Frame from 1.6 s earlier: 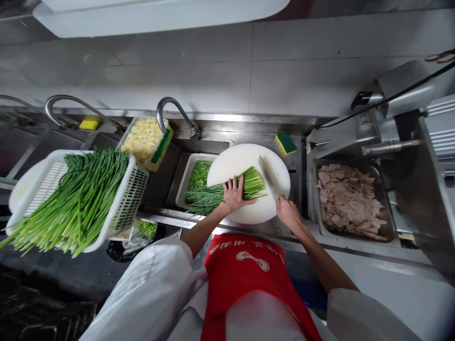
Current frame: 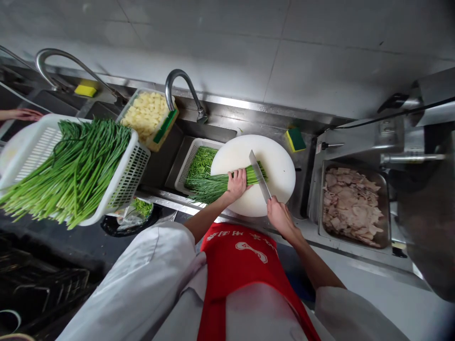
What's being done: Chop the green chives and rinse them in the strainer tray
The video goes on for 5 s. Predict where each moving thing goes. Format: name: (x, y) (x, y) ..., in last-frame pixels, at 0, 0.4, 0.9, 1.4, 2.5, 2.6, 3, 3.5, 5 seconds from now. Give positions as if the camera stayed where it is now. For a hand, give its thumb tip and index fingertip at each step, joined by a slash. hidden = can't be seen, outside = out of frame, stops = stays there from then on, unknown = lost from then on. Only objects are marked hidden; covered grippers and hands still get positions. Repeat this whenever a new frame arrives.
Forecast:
steel cleaver with black handle: (260, 177) (260, 176) (253, 165) (276, 165) (290, 182) (290, 182) (291, 182) (291, 182) (284, 166)
handful of trimmed chive stem ends: hidden hidden (260, 168) (260, 168) (267, 174) (267, 173) (265, 165) (252, 175) (222, 228)
left hand: (253, 182)/(244, 168) (252, 182)/(245, 168) (249, 182)/(245, 169) (249, 186)/(239, 166) (264, 181)/(269, 168) (263, 175)/(268, 166) (263, 170)/(268, 166) (263, 180)/(260, 173) (237, 228)/(231, 221)
right hand: (269, 202)/(269, 204) (268, 199)/(269, 202) (260, 181)/(260, 184) (282, 185)/(281, 189) (294, 201)/(292, 205) (294, 201)/(292, 205) (294, 202)/(292, 205) (295, 202)/(293, 205) (259, 163)/(262, 162)

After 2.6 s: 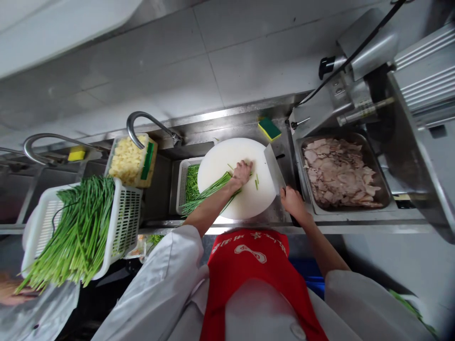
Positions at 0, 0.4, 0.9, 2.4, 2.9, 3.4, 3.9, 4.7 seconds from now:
steel cleaver with black handle: (275, 171) (275, 171) (277, 171) (263, 157) stops
handful of trimmed chive stem ends: (248, 171) (242, 165) (214, 186) (200, 245) (211, 241) (218, 234) (224, 238) (245, 239)
left hand: (246, 175)/(250, 164) (243, 170)/(247, 164) (230, 184)/(226, 180) (220, 239)/(211, 234) (228, 240)/(220, 233) (233, 237)/(227, 230) (239, 241)/(234, 231) (250, 232)/(244, 224)
right hand: (281, 190)/(282, 193) (282, 190)/(282, 194) (283, 190)/(284, 193) (237, 165)/(241, 163) (237, 167)/(230, 170) (246, 189)/(244, 182) (259, 209)/(258, 203) (256, 211)/(266, 210)

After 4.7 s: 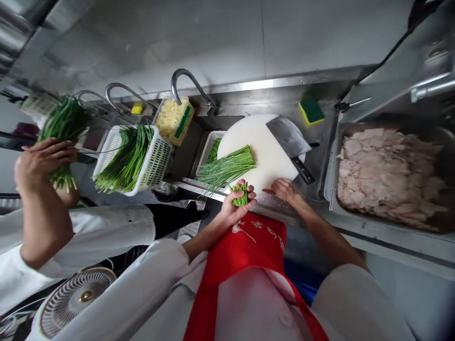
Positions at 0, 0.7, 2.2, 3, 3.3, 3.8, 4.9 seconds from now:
steel cleaver with black handle: (291, 142) (291, 142) (291, 142) (291, 142) (291, 142) (291, 142) (279, 157)
bunch of green chives: (227, 168) (227, 168) (227, 168) (227, 168) (227, 168) (231, 169) (240, 163)
handful of trimmed chive stem ends: (240, 195) (201, 222) (152, 255) hidden hidden hidden hidden
left hand: (247, 193)/(246, 188) (202, 220)/(202, 213) (151, 247)/(152, 247) unknown
right hand: (265, 191)/(276, 194) (241, 193)/(256, 204) (155, 191)/(155, 195) (193, 227)/(200, 226) (206, 235)/(210, 234) (244, 193)/(243, 194) (283, 174)/(283, 172)

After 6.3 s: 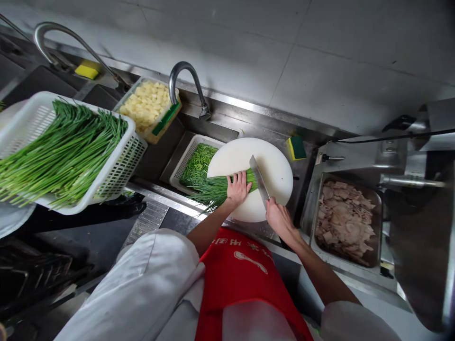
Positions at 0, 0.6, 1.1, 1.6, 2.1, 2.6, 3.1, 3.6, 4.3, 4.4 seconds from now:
steel cleaver with black handle: (260, 182) (253, 169) (257, 175) (246, 172) (250, 179) (240, 175) (240, 186) (236, 179) (238, 187) (230, 179)
bunch of green chives: (223, 189) (224, 188) (224, 186) (228, 184) (229, 186) (232, 184) (235, 183) (237, 182) (242, 179) (241, 178)
left hand: (251, 183)/(245, 171) (250, 181)/(242, 167) (243, 193)/(234, 174) (242, 190)/(236, 174) (238, 196)/(226, 176) (234, 192)/(228, 178) (232, 198)/(218, 179) (230, 194)/(223, 181) stops
right hand: (267, 203)/(269, 205) (258, 184)/(259, 187) (263, 194)/(266, 196) (253, 189)/(255, 192) (256, 199)/(259, 201) (247, 192)/(249, 193) (249, 206)/(252, 208) (242, 193)/(245, 194) (245, 203)/(249, 203) (240, 195)/(244, 196)

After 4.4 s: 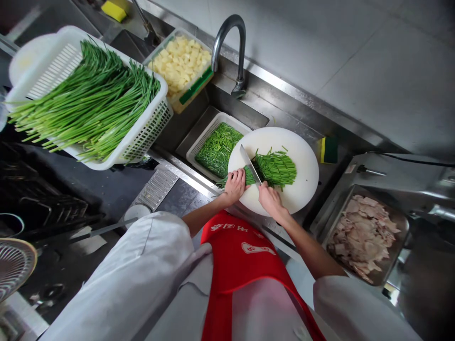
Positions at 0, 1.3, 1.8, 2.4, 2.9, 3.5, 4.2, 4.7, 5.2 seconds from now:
steel cleaver with black handle: (251, 168) (255, 175) (246, 166) (241, 172) (251, 172) (251, 168) (247, 150) (313, 183) (283, 174)
bunch of green chives: (265, 170) (269, 170) (269, 168) (269, 169) (269, 169) (271, 170) (271, 170) (275, 170) (263, 164)
left hand: (250, 183)/(245, 169) (248, 187)/(242, 171) (246, 183)/(247, 179) (243, 187)/(245, 186) (235, 181)/(235, 180) (237, 184)/(237, 183) (237, 185)/(238, 181) (273, 186)/(271, 163) (271, 189)/(272, 167)
right hand: (262, 188)/(264, 189) (266, 194)/(269, 195) (257, 186)/(260, 188) (252, 191)/(254, 192) (262, 193)/(265, 194) (260, 187)/(263, 188) (256, 168)/(258, 170) (312, 202)/(313, 202) (277, 199)/(275, 197)

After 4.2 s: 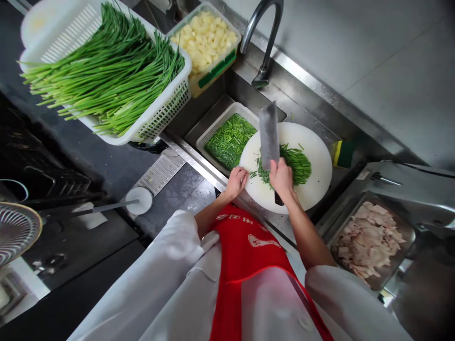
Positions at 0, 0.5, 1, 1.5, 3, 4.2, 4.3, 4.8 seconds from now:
steel cleaver with black handle: (269, 141) (324, 183) (292, 171) (304, 191) (305, 164) (302, 167) (301, 168) (298, 166)
bunch of green chives: (289, 166) (291, 166) (278, 160) (272, 157) (231, 142) stops
left hand: (249, 177)/(250, 174) (286, 183)/(286, 159) (282, 185)/(287, 163) (280, 188)/(285, 168) (252, 120)/(252, 125) (222, 132)/(223, 136) (215, 145)/(215, 148) unknown
right hand: (273, 162)/(274, 165) (323, 203)/(323, 203) (288, 196)/(286, 194) (301, 202)/(300, 208) (301, 173)/(299, 179) (298, 190)/(303, 185) (296, 192)/(300, 187) (250, 163)/(250, 159)

